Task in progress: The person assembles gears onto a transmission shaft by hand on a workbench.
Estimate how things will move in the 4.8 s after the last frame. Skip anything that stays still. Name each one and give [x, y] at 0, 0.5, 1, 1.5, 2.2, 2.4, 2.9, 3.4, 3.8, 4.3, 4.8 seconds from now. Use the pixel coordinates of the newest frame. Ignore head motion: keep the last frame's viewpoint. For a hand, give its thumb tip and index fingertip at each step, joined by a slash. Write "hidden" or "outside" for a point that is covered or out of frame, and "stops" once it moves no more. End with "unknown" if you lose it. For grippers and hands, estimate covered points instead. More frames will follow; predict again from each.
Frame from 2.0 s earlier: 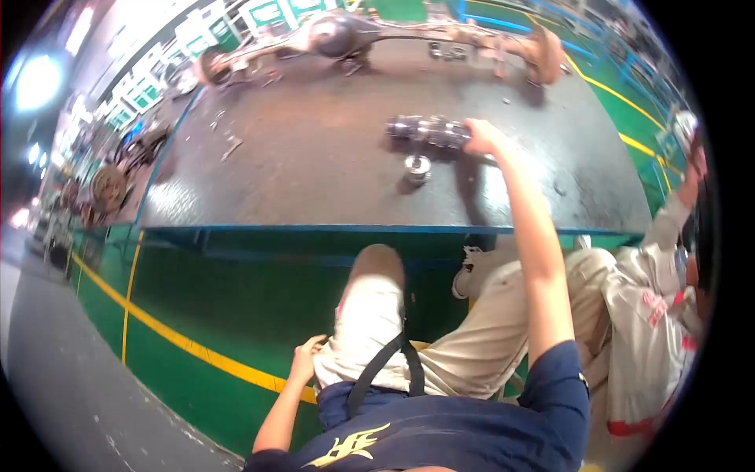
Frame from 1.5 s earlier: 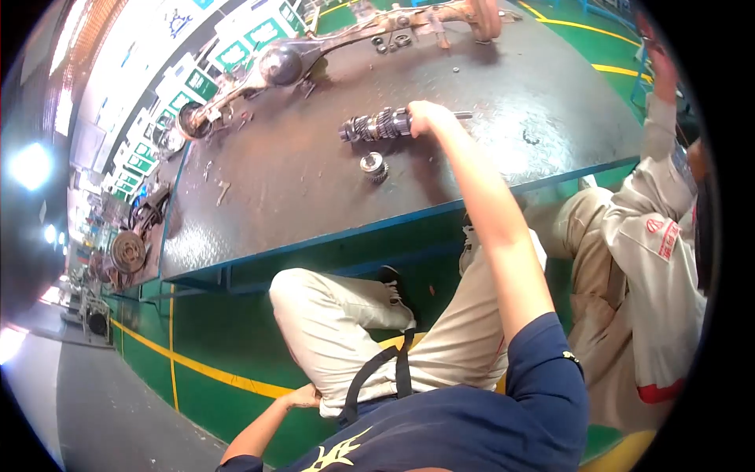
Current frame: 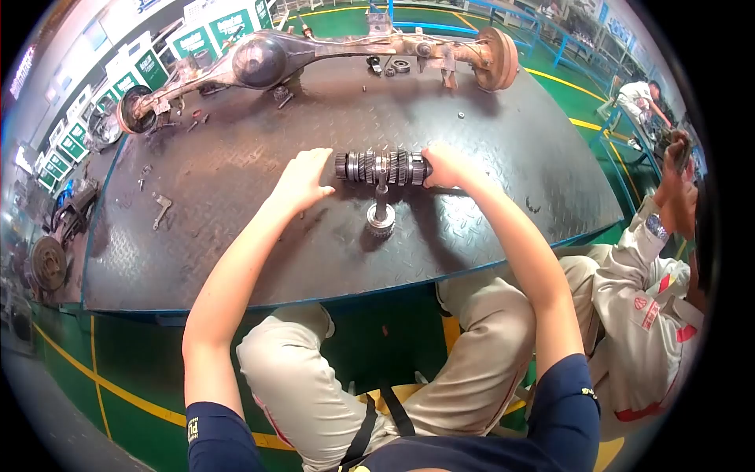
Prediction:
left hand: [327, 189]/[327, 154] [340, 198]/[340, 171] [328, 205]/[327, 183] [327, 205]/[324, 178] [338, 205]/[334, 175] [336, 202]/[335, 171] [331, 206]/[330, 174] [330, 208]/[327, 178] [343, 201]/[343, 172] [341, 198]/[343, 168] [334, 198]/[338, 168]
right hand: [429, 187]/[429, 169] [429, 178]/[424, 156] [429, 180]/[425, 162] [429, 177]/[424, 169] [447, 188]/[447, 174] [443, 187]/[446, 174] [442, 185]/[442, 175] [441, 188]/[444, 180] [433, 186]/[432, 179] stops

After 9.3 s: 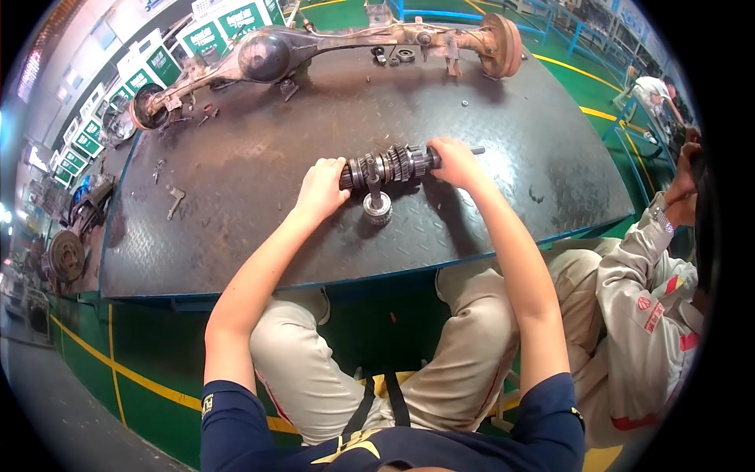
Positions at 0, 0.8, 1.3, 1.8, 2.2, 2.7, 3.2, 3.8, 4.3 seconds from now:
right hand: [437, 172]/[431, 148] [436, 172]/[433, 150] [433, 173]/[433, 153] [434, 178]/[435, 161] [437, 178]/[435, 161] [436, 173]/[432, 157] [433, 171]/[433, 156] [438, 175]/[424, 143] [437, 170]/[412, 126]

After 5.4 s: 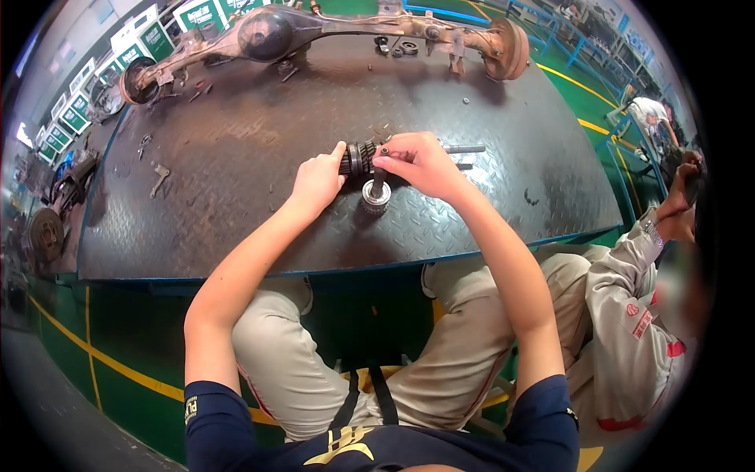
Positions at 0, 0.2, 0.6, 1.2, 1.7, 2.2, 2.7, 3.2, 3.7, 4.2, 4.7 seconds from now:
long transmission shaft with gears: [368, 157] [370, 157] [384, 154] [380, 155] [379, 157] [379, 156] [387, 156] [390, 155] [389, 156] [388, 157] hidden
short shaft with silver gear base: [376, 192] [378, 192] [409, 181] [393, 188] stops
small dark ring gear: hidden hidden hidden hidden hidden hidden [436, 152] [436, 152] [438, 152] [474, 152] [430, 153]
right hand: [379, 162]/[381, 159] [386, 158]/[389, 154] [411, 141]/[414, 142] [402, 151]/[403, 149] [397, 154]/[400, 150] [399, 160]/[402, 156] [476, 134]/[477, 138] [461, 149]/[459, 129] [438, 168]/[435, 137] [477, 170]/[471, 138] [453, 172]/[447, 129]

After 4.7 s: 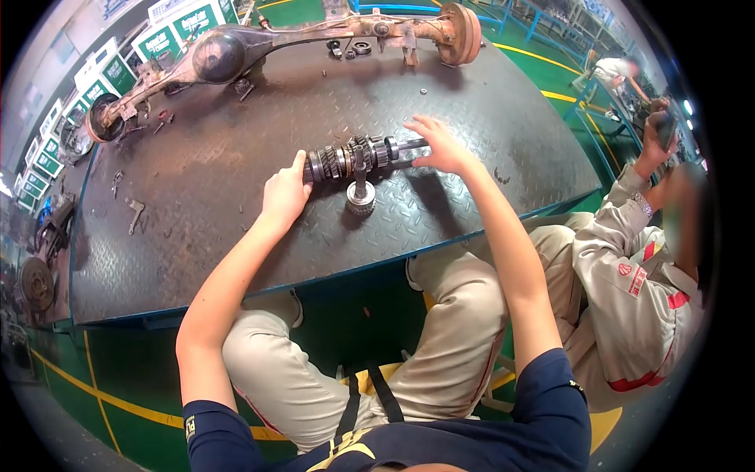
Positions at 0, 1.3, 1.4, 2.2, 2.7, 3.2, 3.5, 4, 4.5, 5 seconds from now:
small dark ring gear: [392, 149] [424, 141] [423, 141] [420, 145] stops
right hand: [418, 164]/[405, 123] [434, 132]/[436, 128] [429, 141]/[430, 121] [433, 130]/[436, 140] [436, 152]/[414, 124] [452, 129]/[444, 131] [433, 140]/[416, 127] [434, 138]/[417, 127] [447, 126]/[442, 132] [443, 132]/[439, 134]

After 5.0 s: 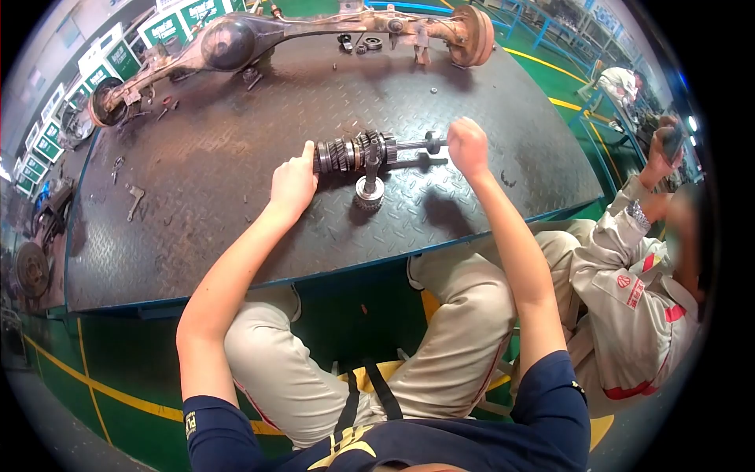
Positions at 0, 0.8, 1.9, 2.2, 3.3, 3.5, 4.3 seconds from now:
small dark ring gear: [432, 143] [427, 143] [409, 144] [399, 147] stops
right hand: [454, 133]/[450, 134] [447, 131]/[443, 121] [439, 119]/[429, 118] [444, 113]/[434, 124] [421, 134]/[412, 128] [421, 150]/[402, 141] [406, 159]/[394, 132]

